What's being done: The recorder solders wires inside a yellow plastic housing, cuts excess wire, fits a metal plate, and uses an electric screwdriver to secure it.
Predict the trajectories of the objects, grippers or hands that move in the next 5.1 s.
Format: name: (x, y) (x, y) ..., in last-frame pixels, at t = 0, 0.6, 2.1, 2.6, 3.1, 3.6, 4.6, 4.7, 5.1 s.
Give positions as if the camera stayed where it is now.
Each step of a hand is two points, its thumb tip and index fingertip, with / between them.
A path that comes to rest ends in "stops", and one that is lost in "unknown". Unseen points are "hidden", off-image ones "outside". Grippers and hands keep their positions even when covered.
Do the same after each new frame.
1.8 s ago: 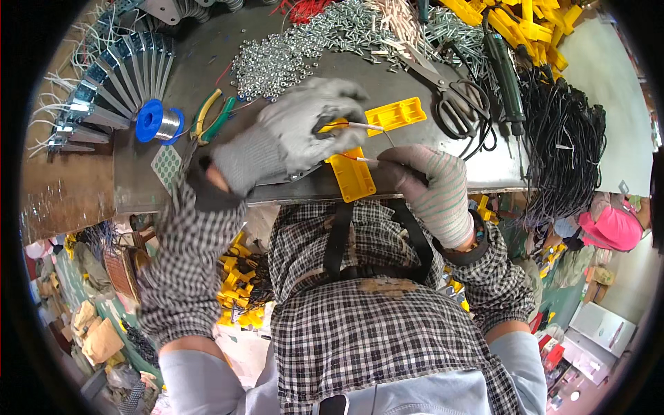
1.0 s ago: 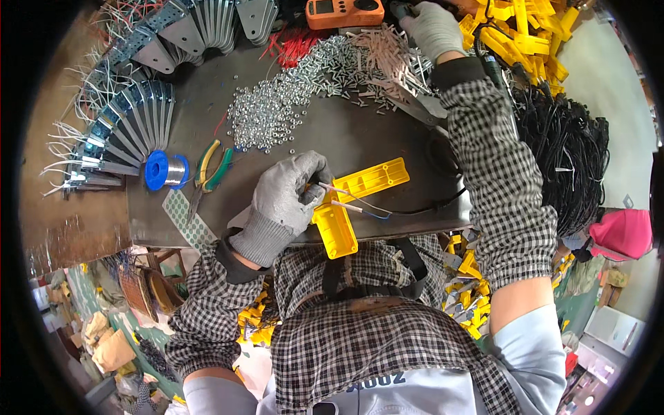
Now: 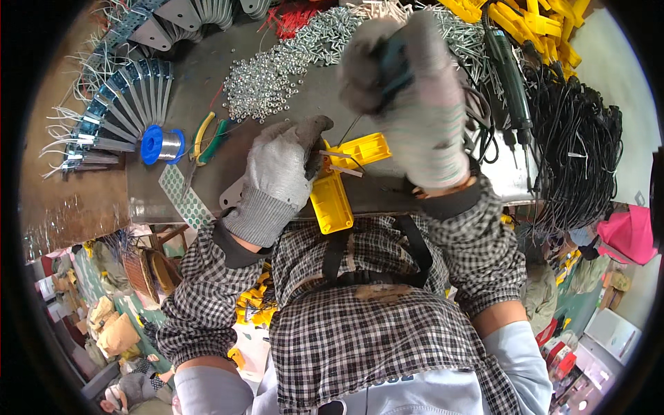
yellow T-shaped plastic housing: (331, 176) (329, 191) (326, 155) (328, 158) (332, 158) (329, 160) (326, 148) (324, 147) (315, 152)
perforated metal heating plate: (233, 193) (233, 193) (285, 168) (235, 175) (233, 171) (258, 160) stops
yellow plastic housing cover: hidden hidden outside (464, 1) stops
teal lighter: (392, 64) (353, 132) (418, 18) stops
black power cord: (442, 186) (442, 186) (442, 186) (417, 130) (382, 134) (464, 136) (460, 138) (459, 137) (454, 139)
left hand: (317, 153)/(324, 126) (314, 159)/(319, 139) (302, 187)/(291, 131) (312, 173)/(319, 144) (316, 175)/(320, 142) (324, 169)/(330, 112) (330, 218)/(334, 169) (337, 220)/(334, 169) (343, 223)/(331, 176)
right hand: (426, 15)/(359, 45) (345, 95)/(320, 145) (494, 12)/(480, 15) (453, 149)/(444, 128) (429, 145)/(405, 131) (369, 154)/(355, 140) (352, 154)/(361, 143) (351, 153)/(362, 141) (346, 159)/(336, 143)

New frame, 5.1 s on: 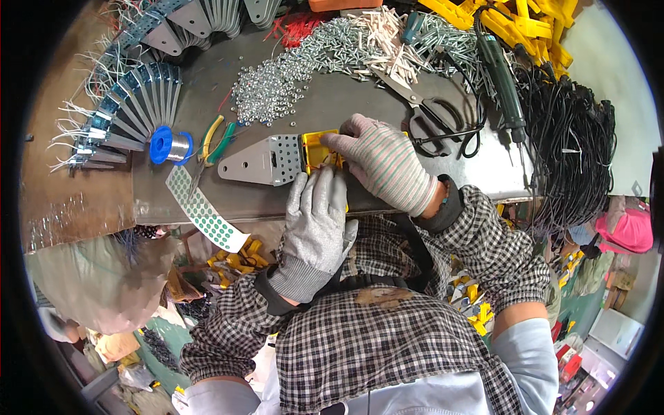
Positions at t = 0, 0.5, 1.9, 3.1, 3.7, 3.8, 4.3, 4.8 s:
yellow T-shaped plastic housing: (317, 153) (318, 144) (324, 152) (368, 169) (367, 166) (365, 165) (297, 206) (331, 160)
perforated metal heating plate: (264, 162) (264, 162) (264, 162) (283, 171) (283, 165) (280, 166) (253, 182) (263, 174)
yellow plastic housing cover: (447, 12) (447, 12) (426, 165) (373, 157) (370, 153) (370, 153) (331, 171) (331, 156)
black-handled scissors: (423, 108) (423, 108) (423, 108) (422, 101) (433, 98) (433, 91) (175, 188) (159, 191)
left hand: (346, 221)/(333, 175) (338, 209)/(331, 182) (359, 217)/(340, 179) (367, 197)/(373, 153) (373, 221)/(377, 157) (379, 217)/(375, 152) (220, 209)/(218, 187) (151, 189)/(141, 185)
right hand: (348, 159)/(338, 144) (339, 161)/(332, 151) (402, 149)/(383, 119) (445, 123)/(448, 103) (459, 119)/(450, 92) (461, 110)/(456, 87) (277, 204)/(245, 169) (214, 185)/(209, 180)

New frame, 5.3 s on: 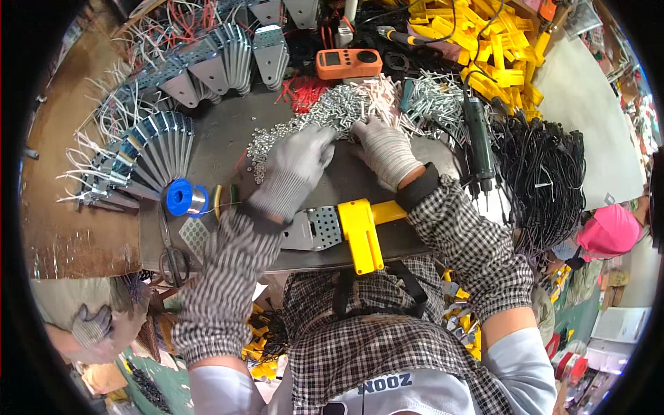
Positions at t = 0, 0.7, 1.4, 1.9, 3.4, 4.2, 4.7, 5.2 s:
yellow T-shaped plastic housing: (361, 228) (361, 228) (361, 228) (361, 228) (365, 225) (380, 220) (373, 226) (382, 243)
perforated metal heating plate: (308, 229) (308, 229) (308, 229) (308, 229) (296, 229) (341, 224) hidden hidden
yellow plastic housing cover: (360, 225) (360, 225) (360, 225) (360, 225) (365, 221) (381, 216) (374, 222) (380, 245)
left hand: (322, 151)/(325, 147) (332, 129)/(339, 118) (344, 249)/(343, 223) (353, 272)/(348, 245) (390, 264)/(366, 210) (417, 189)/(413, 186) (415, 201)/(411, 194) (404, 211)/(420, 184)
right hand: (366, 144)/(367, 138) (388, 147)/(382, 136) (390, 164)/(381, 148) (388, 269)/(377, 259) (406, 159)/(393, 147) (422, 222)/(424, 206) (421, 231)/(422, 216) (429, 209)/(436, 199)

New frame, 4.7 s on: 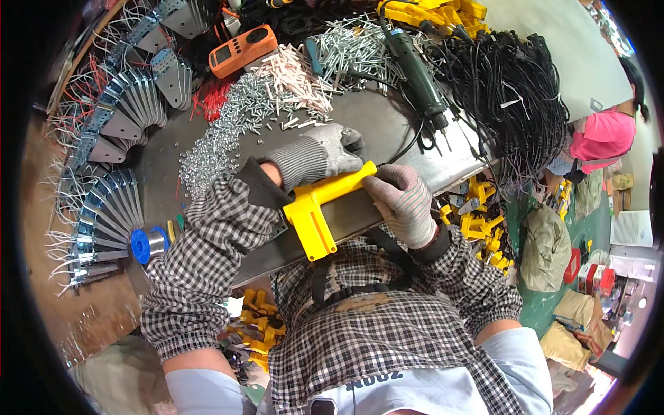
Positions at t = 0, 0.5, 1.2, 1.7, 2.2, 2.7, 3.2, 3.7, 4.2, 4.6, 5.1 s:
yellow T-shaped plastic housing: (309, 213) (320, 228) (326, 224) (318, 201) (318, 201) (318, 201) (318, 204) (319, 220) (333, 233) (337, 237) (340, 236)
perforated metal heating plate: hidden hidden hidden (277, 221) (277, 221) (277, 221) (271, 218) (260, 213) (251, 209) stops
yellow plastic housing cover: (310, 207) (322, 231) (326, 226) (318, 195) (318, 195) (318, 195) (317, 197) (321, 224) (335, 235) (338, 239) (342, 238)
dark green electric screwdriver: (416, 75) (416, 75) (428, 67) (420, 53) (412, 35) (430, 57) (430, 57) (416, 35) (462, 73) (439, 72) (447, 112)
left hand: (358, 166)/(355, 159) (349, 181)/(358, 146) (374, 158)/(363, 138) (376, 99)/(374, 95) (370, 70)/(366, 66) (337, 124)/(338, 119) (325, 162)/(343, 142) (343, 186)/(345, 157) (372, 178)/(359, 158) (376, 184)/(359, 171) (370, 182)/(359, 163)
right hand: (375, 197)/(368, 182) (374, 172)/(376, 159) (435, 99)/(446, 65) (433, 97)/(434, 94) (421, 70)/(419, 70) (359, 193)/(356, 179) (353, 205)/(344, 185) (426, 58)/(435, 38) (401, 75)/(408, 55) (391, 84)/(386, 77) (424, 134)/(402, 84)

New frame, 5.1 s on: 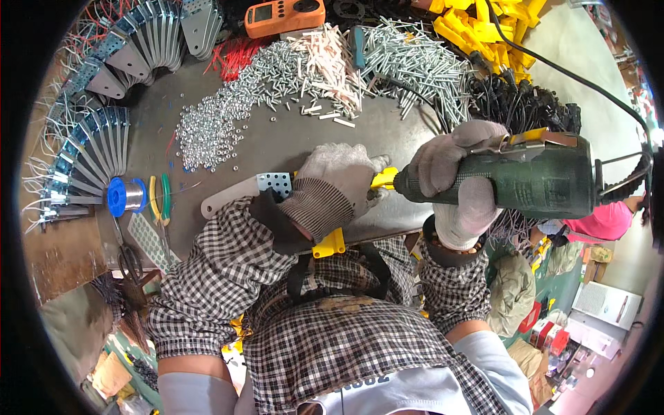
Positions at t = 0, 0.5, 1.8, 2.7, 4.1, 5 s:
yellow T-shaped plastic housing: (329, 240) (327, 230) (353, 212) (324, 182) stops
perforated metal heating plate: (244, 193) (244, 185) (260, 190) (258, 206) (293, 191) (289, 193)
yellow plastic housing cover: (330, 242) (327, 233) (355, 213) (328, 178) stops
dark green electric screwdriver: (508, 178) (497, 180) (392, 359) (348, 165) (447, 122) (426, 114)
left hand: (373, 194)/(368, 171) (353, 193)/(357, 167) (368, 171)/(361, 149) (356, 220)/(394, 185) (304, 206)/(296, 158) (305, 206)/(292, 157)
right hand: (475, 188)/(459, 120) (434, 161)/(438, 137) (390, 367)/(383, 300) (425, 221)/(376, 136) (470, 90)/(458, 90) (437, 80)/(433, 88)

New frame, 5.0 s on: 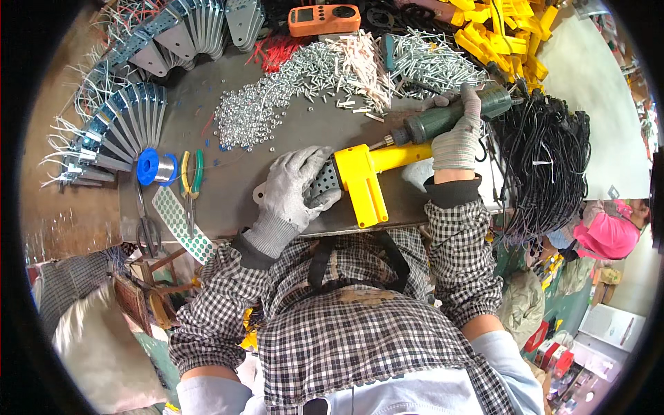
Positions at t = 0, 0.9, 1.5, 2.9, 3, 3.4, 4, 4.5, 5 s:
perforated metal heating plate: (322, 182) (327, 180) (330, 179) (329, 179) (330, 179) (326, 174) (326, 177) (305, 177) (305, 177)
dark green electric screwdriver: (453, 117) (457, 122) (458, 124) (462, 128) (463, 128) (464, 129) (464, 128) (484, 146) (476, 154)
left hand: (336, 195)/(328, 148) (320, 171)/(317, 164) (324, 170)/(319, 160) (320, 168)/(319, 159) (323, 168)/(319, 159) (352, 189)/(324, 161) (349, 184)/(331, 161) (271, 149)/(271, 147) (324, 184)/(323, 178)
right hand: (464, 86)/(461, 94) (473, 92)/(467, 100) (475, 95)/(469, 103) (480, 99)/(473, 106) (479, 99)/(472, 107) (481, 101)/(472, 108) (481, 101)/(470, 108) (511, 122)/(497, 116) (503, 133)/(490, 130)

